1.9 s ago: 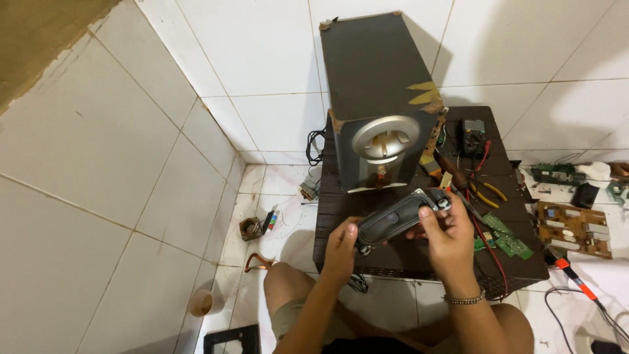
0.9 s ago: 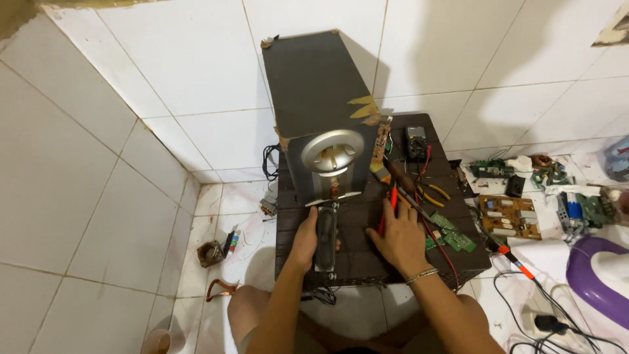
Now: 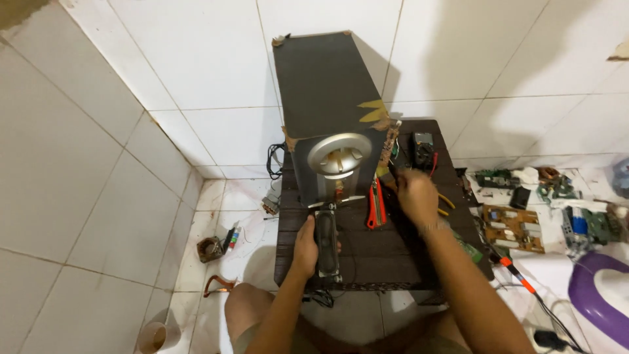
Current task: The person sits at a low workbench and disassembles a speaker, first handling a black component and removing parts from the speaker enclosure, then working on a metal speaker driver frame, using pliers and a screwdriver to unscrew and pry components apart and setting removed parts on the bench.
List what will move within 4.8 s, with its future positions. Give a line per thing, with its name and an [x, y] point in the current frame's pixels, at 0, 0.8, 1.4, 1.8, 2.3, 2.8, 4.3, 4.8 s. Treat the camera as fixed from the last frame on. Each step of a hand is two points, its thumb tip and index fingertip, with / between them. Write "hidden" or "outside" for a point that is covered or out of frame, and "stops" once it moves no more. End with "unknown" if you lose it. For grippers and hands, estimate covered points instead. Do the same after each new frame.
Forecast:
black oblong speaker driver: [326, 243] [327, 245] [337, 245] [337, 243] [333, 237] [334, 235] [339, 239] [340, 239]
green-handled screwdriver: hidden hidden [405, 215] [379, 226] [362, 217] [361, 214] [357, 199] [355, 196]
left hand: [308, 212]/[329, 226] [309, 221]/[327, 225] [326, 214]/[341, 227] [327, 212]/[340, 219] [325, 205]/[337, 212] [326, 204]/[337, 209] [325, 210]/[335, 210] [326, 211]/[335, 209]
right hand: [399, 180]/[398, 176] [408, 135]/[421, 128] [419, 228]/[409, 216] [384, 234]/[383, 226] [364, 220]/[361, 212] [363, 216]/[364, 213] [360, 196]/[368, 198] [357, 200]/[357, 188]

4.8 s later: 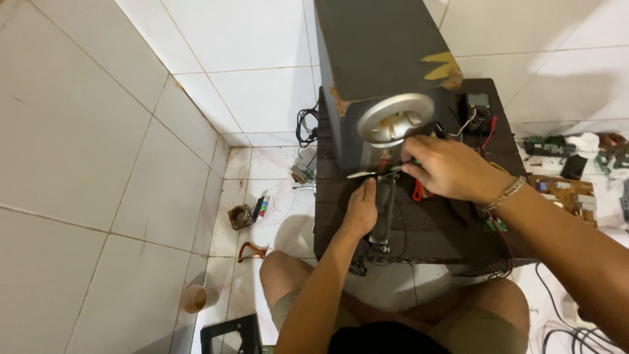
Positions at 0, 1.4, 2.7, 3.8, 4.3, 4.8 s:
black oblong speaker driver: [383, 210] [377, 212] [373, 221] [390, 194] [385, 194] [364, 213]
green-handled screwdriver: [407, 165] [405, 174] [397, 192] [403, 212] [405, 210] [410, 26]
left hand: [369, 180]/[377, 178] [376, 178]/[369, 178] [372, 185]/[371, 189] [396, 204]/[396, 174] [387, 203]/[384, 173] [361, 184]/[368, 189]
right hand: [410, 169]/[410, 156] [408, 178]/[411, 176] [391, 197]/[382, 187] [402, 183]/[399, 183] [407, 182]/[399, 181] [389, 37]/[399, 40]

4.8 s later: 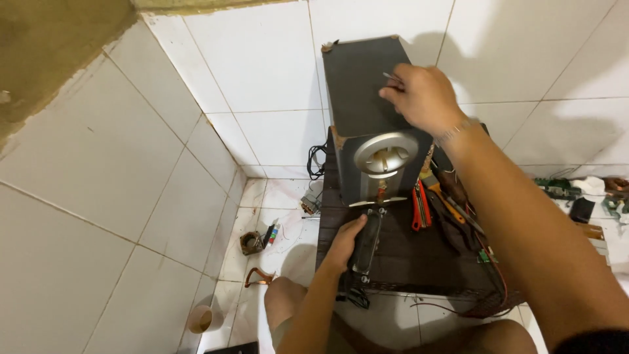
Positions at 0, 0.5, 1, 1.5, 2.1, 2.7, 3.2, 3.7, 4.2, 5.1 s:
green-handled screwdriver: [402, 84] [409, 165] [414, 231] [405, 222] [399, 221] [394, 208] [395, 207] [394, 206] [390, 202] [398, 206]
left hand: [364, 215]/[372, 221] [352, 214]/[370, 219] [349, 211]/[372, 220] [347, 208]/[371, 216] [347, 208]/[370, 217] [349, 207]/[371, 225] [351, 206]/[371, 224] [351, 205]/[371, 224] [351, 205]/[369, 224] [357, 203]/[371, 210]
right hand: [385, 91]/[393, 94] [487, 135]/[478, 132] [408, 242]/[411, 220] [407, 229]/[407, 218] [402, 226]/[402, 216] [396, 209]/[407, 213] [394, 211]/[399, 202] [395, 203]/[403, 199] [390, 206]/[396, 196] [404, 212]/[400, 197]

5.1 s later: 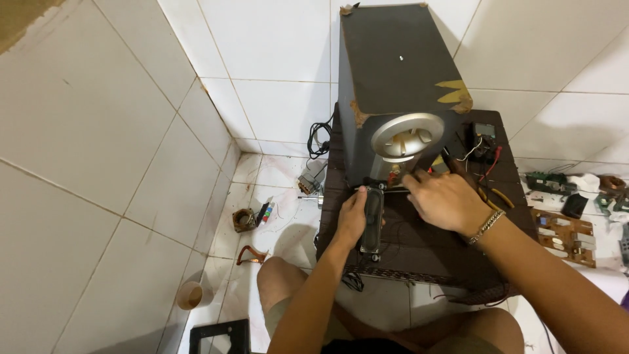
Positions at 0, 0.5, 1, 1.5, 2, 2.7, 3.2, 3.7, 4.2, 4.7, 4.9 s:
black oblong speaker driver: [372, 220] [375, 222] [380, 223] [387, 225] [376, 225] [366, 221] [359, 219] stops
green-handled screwdriver: [409, 191] [408, 192] [408, 196] hidden hidden [448, 217] [411, 238] [411, 241] [411, 243] [403, 236] [404, 232]
left hand: [368, 185]/[379, 193] [367, 188]/[380, 200] [378, 189]/[384, 197] [388, 193]/[392, 202] [360, 192]/[376, 206] [343, 193]/[369, 201] [330, 205]/[350, 205] [329, 202]/[344, 199] [330, 204]/[347, 200] stops
right hand: [415, 197]/[411, 181] [412, 193]/[414, 192] [416, 191]/[407, 187] [405, 202]/[406, 198] [427, 67]/[428, 66] [453, 219]/[444, 213] [416, 244]/[419, 234] [414, 244]/[409, 241] [415, 243]/[411, 243] [407, 242]/[396, 230] [406, 227]/[418, 234]

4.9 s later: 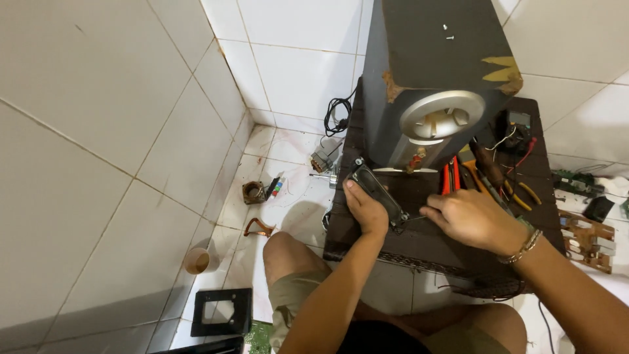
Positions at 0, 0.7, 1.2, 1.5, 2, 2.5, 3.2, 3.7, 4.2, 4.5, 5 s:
green-handled screwdriver: [426, 216] hidden hidden hidden [437, 203] [444, 204] [455, 226] [460, 223] [465, 219] [468, 218] [457, 204]
left hand: [348, 179]/[369, 180] [349, 178]/[362, 178] [351, 179]/[363, 177] [350, 179]/[364, 176] [352, 179]/[364, 176] [352, 177]/[364, 174] [353, 181]/[363, 170] [355, 183]/[364, 170] [373, 177]/[370, 175] [376, 176]/[375, 170] [373, 175]/[366, 165]
right hand: [429, 211]/[440, 219] [424, 215]/[426, 214] [415, 216]/[420, 216] [422, 215]/[414, 214] [406, 219]/[400, 219] [403, 221]/[400, 221] [401, 223]/[406, 219] [469, 77]/[476, 82] [557, 131]/[527, 151] [462, 218]/[457, 216] [453, 218]/[446, 194]

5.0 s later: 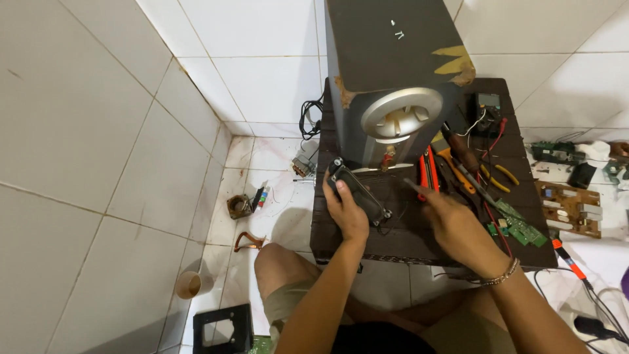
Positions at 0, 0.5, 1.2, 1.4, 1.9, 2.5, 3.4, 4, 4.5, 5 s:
green-handled screwdriver: [426, 195] [419, 218] [421, 215] [422, 216] [411, 199] [406, 198] hidden hidden [428, 185] [428, 186]
right hand: [424, 209]/[414, 187] [424, 223]/[424, 216] [427, 220]/[427, 215] [427, 219]/[427, 215] [409, 191]/[421, 198] [406, 198]/[418, 201] [411, 199]/[409, 202] [391, 194]/[400, 198] [398, 204]/[401, 205] [391, 206]/[392, 207]

